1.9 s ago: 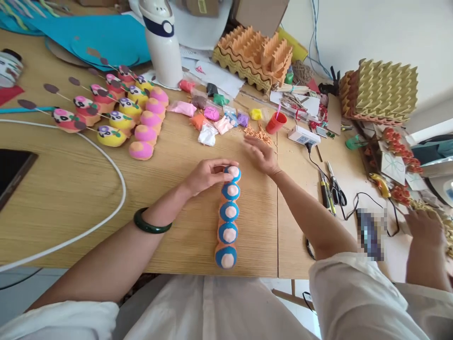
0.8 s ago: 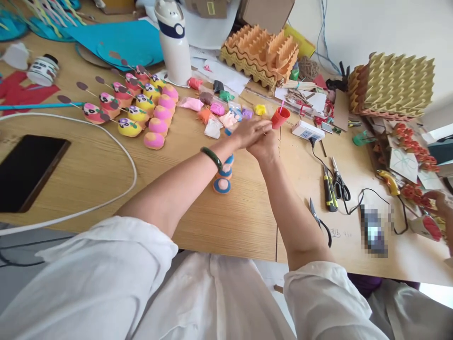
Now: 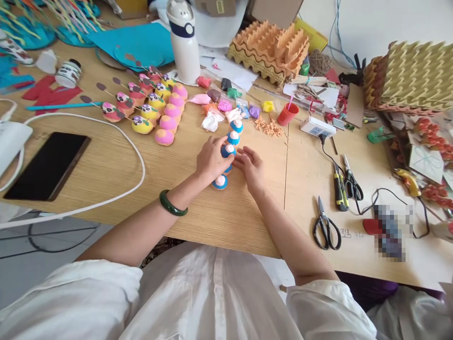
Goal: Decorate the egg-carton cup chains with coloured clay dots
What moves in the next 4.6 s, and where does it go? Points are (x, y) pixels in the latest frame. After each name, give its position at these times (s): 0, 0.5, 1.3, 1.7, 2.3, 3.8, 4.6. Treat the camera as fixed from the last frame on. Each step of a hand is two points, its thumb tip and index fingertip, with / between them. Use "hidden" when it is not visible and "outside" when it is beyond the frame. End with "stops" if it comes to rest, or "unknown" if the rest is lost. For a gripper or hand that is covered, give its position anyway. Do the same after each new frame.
egg-carton cup chain with blue clay and pale pink dots: (228, 151) (235, 175) (241, 198) (239, 205) (236, 213) (238, 203) (242, 202)
left hand: (231, 155)/(229, 139) (234, 140)/(234, 142) (245, 150)/(240, 161) (242, 144)/(241, 161) (245, 154)/(237, 167) (245, 158)/(239, 163) (249, 158)/(239, 165)
right hand: (240, 150)/(242, 148) (245, 160)/(250, 148) (253, 156)/(247, 162) (252, 157)/(248, 170) (245, 159)/(246, 176) (248, 158)/(248, 167) (253, 157)/(246, 163)

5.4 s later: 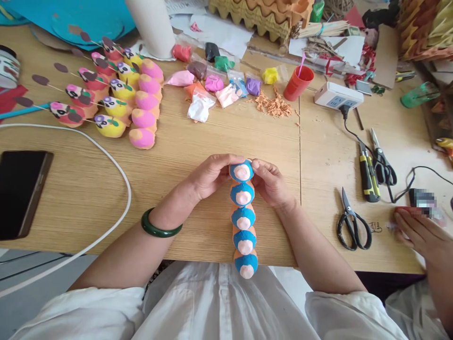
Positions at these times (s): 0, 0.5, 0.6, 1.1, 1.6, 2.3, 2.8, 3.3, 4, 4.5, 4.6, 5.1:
egg-carton cup chain with blue clay and pale pink dots: (243, 219) (240, 222) (240, 221) (258, 211) (256, 211) (237, 208) (233, 211) (234, 208) (246, 212) (233, 199) (230, 200) (223, 201)
left hand: (249, 154)/(236, 170) (253, 153)/(234, 170) (249, 145)/(237, 167) (246, 152)/(243, 160) (244, 150)/(247, 160) (251, 153)/(243, 161) (245, 153)/(233, 165) (247, 149)/(239, 163) (250, 151)/(243, 162) (252, 154)/(249, 135) (252, 155)/(250, 142) (251, 158)/(249, 146)
right hand: (252, 160)/(251, 176) (244, 168)/(247, 180) (246, 166)/(247, 176) (257, 160)/(255, 166) (256, 163)/(257, 167) (243, 167)/(249, 172) (235, 173)/(248, 179) (236, 169)/(247, 175) (251, 164)/(251, 167) (251, 160)/(251, 163) (249, 163)/(250, 165) (244, 166)/(246, 169)

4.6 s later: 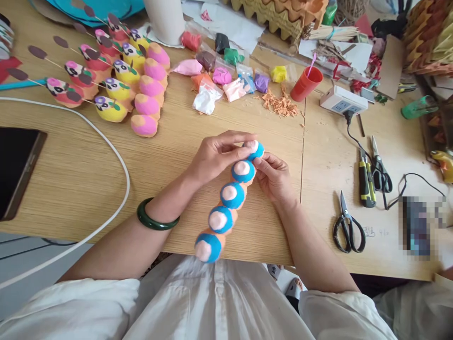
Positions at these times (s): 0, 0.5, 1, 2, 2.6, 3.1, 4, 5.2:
egg-carton cup chain with blue clay and pale pink dots: (233, 195) (225, 196) (220, 196) (223, 202) (231, 200) (238, 204) (279, 211) (247, 206)
left hand: (259, 151)/(257, 138) (258, 153)/(255, 142) (256, 143)/(253, 146) (252, 142)/(253, 138) (256, 147)/(258, 141) (251, 137)/(258, 137) (260, 155)/(268, 142) (249, 151)/(263, 135)
right hand: (255, 158)/(255, 162) (249, 162)/(250, 165) (244, 164)/(251, 170) (241, 168)/(244, 171) (246, 164)/(245, 164) (247, 161)/(246, 164) (258, 157)/(260, 167) (251, 162)/(249, 161)

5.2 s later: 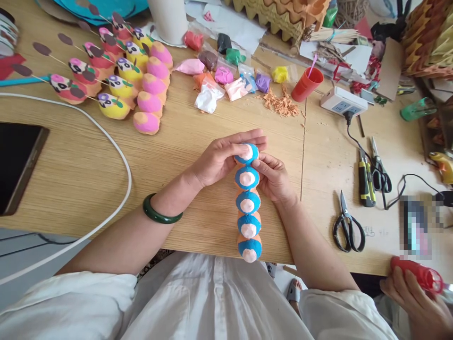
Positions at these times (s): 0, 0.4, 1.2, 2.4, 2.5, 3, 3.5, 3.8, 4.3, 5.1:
egg-carton cup chain with blue clay and pale pink dots: (248, 203) (250, 187) (251, 175) (250, 180) (249, 177) (247, 177) (242, 176) (239, 177) (245, 174) (258, 184)
left hand: (251, 149)/(265, 133) (251, 135)/(257, 135) (264, 162)/(265, 145) (267, 166)/(268, 149) (264, 161)/(263, 151) (261, 150)/(257, 138) (260, 146)/(252, 141) (259, 146)/(252, 144) (263, 158)/(264, 140) (269, 154)/(252, 136)
right hand: (253, 160)/(251, 159) (264, 144)/(265, 149) (270, 149)/(260, 160) (269, 154)/(262, 163) (270, 152)/(259, 159) (263, 153)/(258, 160) (259, 153)/(253, 164) (252, 156)/(248, 166) (261, 150)/(254, 160) (271, 153)/(264, 162)

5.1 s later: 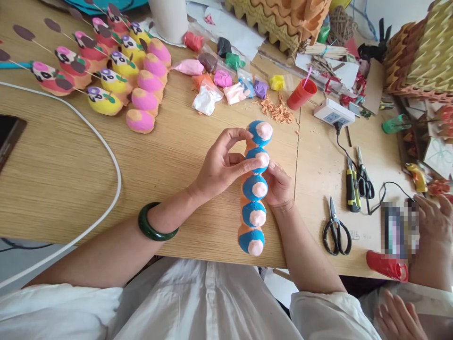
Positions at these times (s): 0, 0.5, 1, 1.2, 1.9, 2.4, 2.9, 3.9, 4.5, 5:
egg-carton cup chain with blue clay and pale pink dots: (254, 188) (253, 189) (251, 173) (256, 168) (253, 155) (254, 152) (250, 153) stops
left hand: (267, 159)/(250, 141) (259, 150)/(253, 140) (252, 146)/(249, 137) (256, 151)/(249, 141) (263, 164)/(248, 141) (255, 150)/(252, 140) (252, 149)/(251, 145) (257, 160)/(260, 144) (239, 134)/(238, 148) (264, 157)/(242, 161)
right hand: (268, 158)/(260, 166) (264, 161)/(258, 169) (268, 150)/(261, 157) (275, 147)/(267, 152) (265, 155)/(256, 163) (263, 152)/(254, 161) (259, 153)/(252, 161) (264, 149)/(256, 163) (266, 149)/(259, 160) (265, 154)/(252, 161)

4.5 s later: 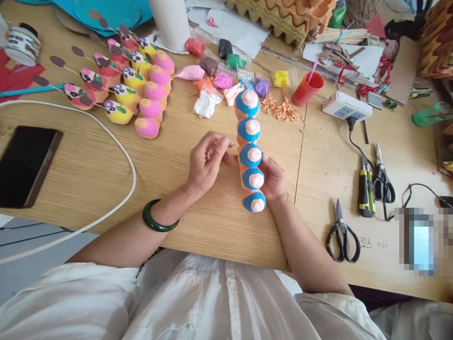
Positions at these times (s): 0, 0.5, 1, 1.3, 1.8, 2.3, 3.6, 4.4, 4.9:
egg-carton cup chain with blue clay and pale pink dots: (250, 156) (243, 157) (240, 159) (252, 151) (242, 134) (236, 141) (244, 139) (249, 132) (245, 108)
left hand: (228, 138)/(233, 150) (252, 160)/(237, 163) (246, 155)/(235, 163) (247, 152)/(247, 161) (250, 163)/(241, 143) (246, 156)/(241, 151) (253, 166)/(246, 147) (259, 180)/(253, 158) (252, 170)/(244, 146)
right hand: (260, 150)/(256, 162) (256, 156)/(247, 163) (247, 159)/(245, 169) (262, 144)/(254, 155) (253, 152)/(246, 146) (247, 158)/(246, 151) (253, 149)/(255, 150) (259, 148)/(257, 145) (247, 158)/(249, 150)

